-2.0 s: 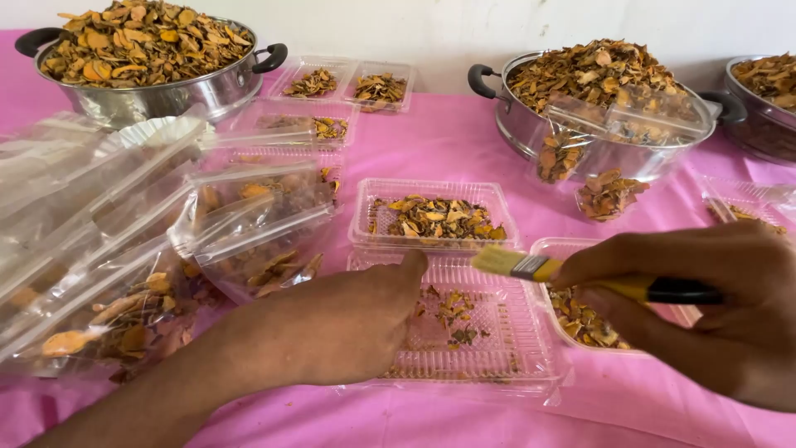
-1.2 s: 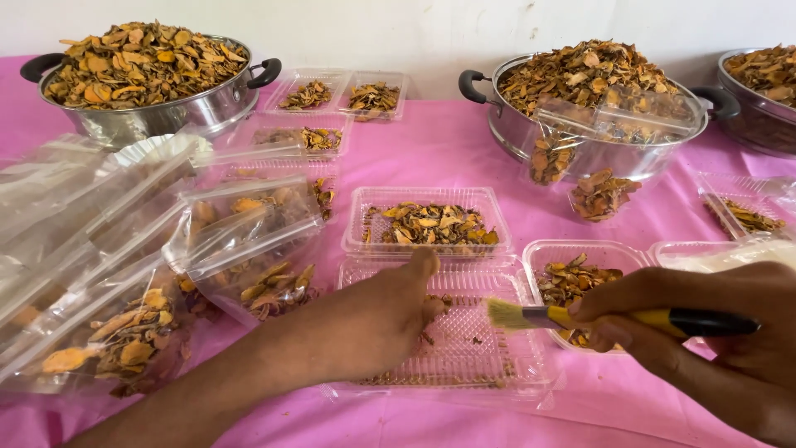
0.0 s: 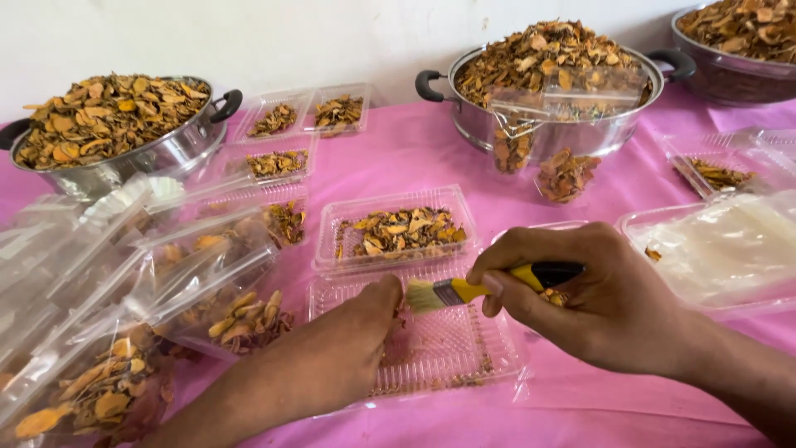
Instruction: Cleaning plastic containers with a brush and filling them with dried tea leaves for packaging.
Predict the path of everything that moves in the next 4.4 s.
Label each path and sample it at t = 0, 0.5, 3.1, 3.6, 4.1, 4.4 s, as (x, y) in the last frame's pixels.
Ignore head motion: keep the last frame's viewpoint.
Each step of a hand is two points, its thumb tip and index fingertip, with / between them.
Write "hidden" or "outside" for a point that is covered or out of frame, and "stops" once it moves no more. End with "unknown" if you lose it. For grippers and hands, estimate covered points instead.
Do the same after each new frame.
yellow-handled paintbrush: (491, 284) (540, 324) (505, 365) (489, 375) (511, 380) (469, 345)
left hand: (389, 353)/(391, 334) (401, 303)/(390, 317) (414, 291)/(406, 303) (541, 249)/(530, 262) (476, 223)/(478, 222) (394, 230)/(395, 231)
right hand: (485, 281)/(470, 294) (540, 328)/(519, 319) (545, 368)/(527, 395) (531, 436)/(511, 409) (517, 423)/(515, 391) (479, 371)/(449, 364)

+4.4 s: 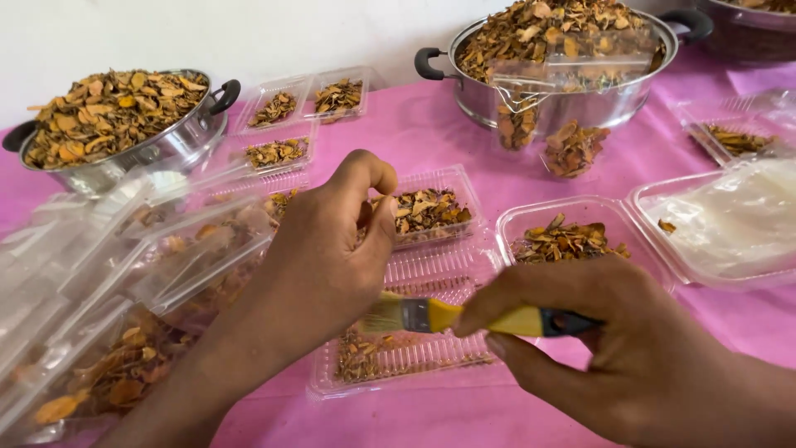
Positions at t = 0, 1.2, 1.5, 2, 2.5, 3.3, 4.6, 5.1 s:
yellow-handled paintbrush: (479, 319) (505, 232) (534, 250) (547, 251) (526, 241) (530, 246) hidden (525, 334)
left hand: (398, 206)/(399, 208) (393, 304)/(395, 279) (425, 337)/(409, 290) (404, 321)/(391, 333) (435, 326)/(413, 297) (434, 322)/(425, 314) (414, 252)/(396, 264) (450, 236)/(432, 249)
right hand: (490, 344)/(458, 338) (497, 258)/(475, 247) (528, 270)/(505, 252) (522, 256)/(517, 258) (505, 242)/(501, 250) (523, 246)/(510, 250) unknown

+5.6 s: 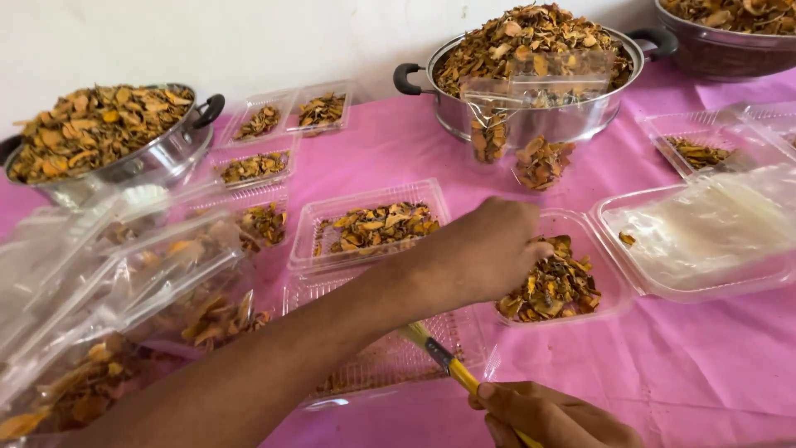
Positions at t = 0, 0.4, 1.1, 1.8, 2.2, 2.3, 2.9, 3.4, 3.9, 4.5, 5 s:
yellow-handled paintbrush: (463, 376) (469, 355) (406, 324) stops
clear zip bag: hidden hidden (661, 241) (714, 203) (696, 133) (697, 136) (740, 214) (674, 192) hidden (315, 207) (327, 187)
left hand: (553, 249)/(522, 273) (382, 242)/(385, 256) (348, 271)/(364, 265) (341, 268)/(355, 264) (348, 260)/(358, 253) (348, 260)/(357, 254) (351, 253)/(356, 252) (350, 251)/(356, 246) (379, 242)/(358, 195) (394, 254)/(358, 200) (366, 237)/(377, 226)
right hand: (500, 398)/(500, 361) (484, 398)/(462, 363) unknown

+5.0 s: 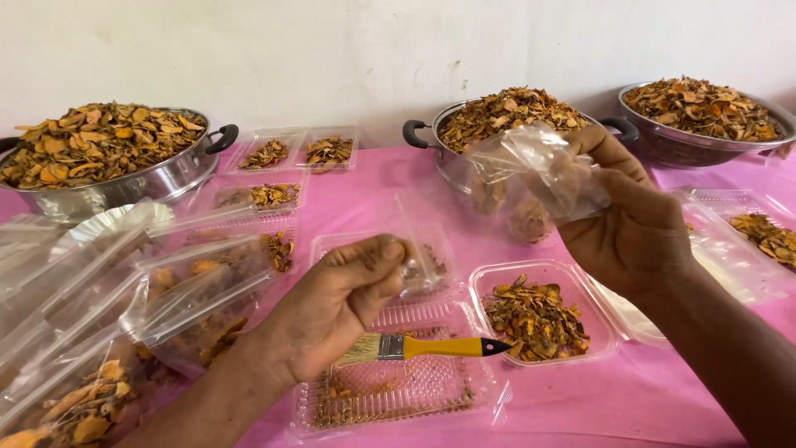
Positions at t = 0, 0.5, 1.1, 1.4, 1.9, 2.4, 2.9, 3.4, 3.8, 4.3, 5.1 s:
clear zip bag: (491, 199) (450, 209) (442, 221) (432, 229) (426, 258) (380, 254) (392, 233) (440, 204) (470, 215) (457, 235) (429, 252)
left hand: (392, 261)/(402, 252) (380, 246)/(376, 251) (389, 252)/(370, 276) (422, 299)/(402, 322) (453, 340)/(429, 348) (436, 303)/(415, 324) (454, 309)/(449, 313) (357, 223)/(360, 213) (371, 231)/(382, 225) (389, 257)/(391, 240) (518, 320)/(469, 186)
right hand: (585, 179)/(576, 153) (553, 192)/(543, 170) (499, 222)/(517, 195) (457, 309)/(435, 270) (492, 340)/(469, 300) (450, 283)/(451, 276) (457, 264)/(424, 233) (557, 198)/(544, 188) (566, 214)/(541, 194) (548, 235)/(563, 247) (516, 233)/(491, 218)

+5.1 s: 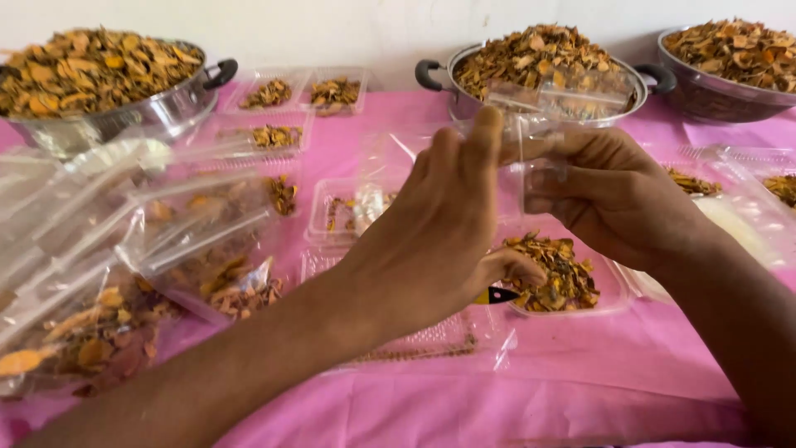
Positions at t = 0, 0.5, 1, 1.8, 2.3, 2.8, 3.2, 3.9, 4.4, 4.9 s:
clear zip bag: (448, 180) (542, 184) (539, 184) (568, 123) (552, 119) (542, 117) (562, 118) (539, 217) (515, 192) (505, 251)
left hand: (535, 270)/(494, 117) (572, 277)/(516, 180) (547, 249)/(510, 130) (452, 94)/(470, 87) (447, 79)/(465, 67) (466, 100)/(478, 83) (464, 68)/(456, 95) (550, 292)/(513, 188) (528, 247)/(478, 212) (521, 293)/(478, 246)
right hand: (540, 177)/(514, 158) (558, 189)/(530, 200) (582, 186)/(551, 189) (648, 143)/(604, 114) (620, 153)/(567, 133) (623, 160)/(563, 134) (641, 159)/(586, 125) (533, 227)/(501, 220) (600, 176)/(559, 170) (551, 298)/(539, 263)

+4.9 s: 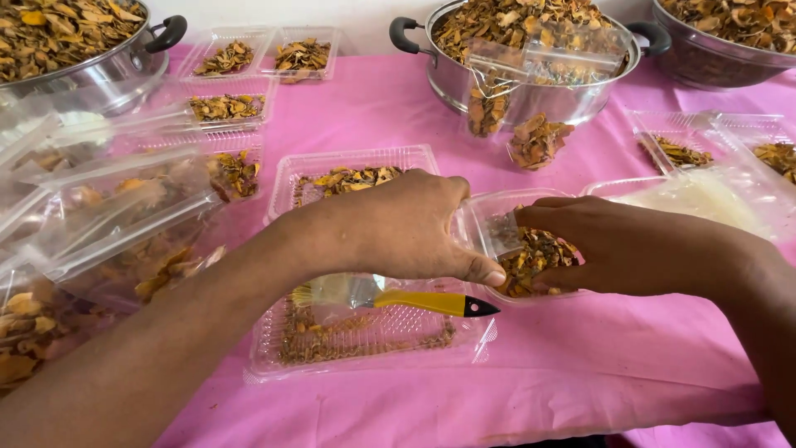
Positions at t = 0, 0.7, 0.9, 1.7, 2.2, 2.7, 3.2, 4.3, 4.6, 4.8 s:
clear zip bag: (483, 234) (490, 234) (499, 220) (488, 172) (479, 196) (482, 213) (498, 186) (457, 195) (467, 195) (480, 200)
pinch of dried leaves: (532, 243) (546, 210) (537, 199) hidden hidden hidden hidden hidden hidden hidden
pinch of dried leaves: hidden hidden hidden hidden (535, 239) (538, 201) (495, 197) hidden hidden hidden
pinch of dried leaves: hidden hidden hidden hidden hidden hidden hidden (514, 238) (526, 219) (555, 191)
left hand: (500, 281)/(454, 228) (509, 282)/(470, 214) (525, 272)/(491, 199) (528, 243)/(473, 123) (500, 255)/(461, 165) (502, 273)/(463, 197) (540, 248)/(513, 132) (474, 254)/(441, 180) (482, 253)/(449, 181) (498, 262)/(467, 179)
right hand: (534, 281)/(522, 242) (555, 227)/(528, 202) (547, 209)/(519, 181) (589, 184)/(551, 161) (517, 267)/(528, 254) (551, 221)/(526, 194) (551, 202)/(492, 174) (502, 256)/(490, 246) (526, 234)/(507, 218) (556, 196)/(536, 173)

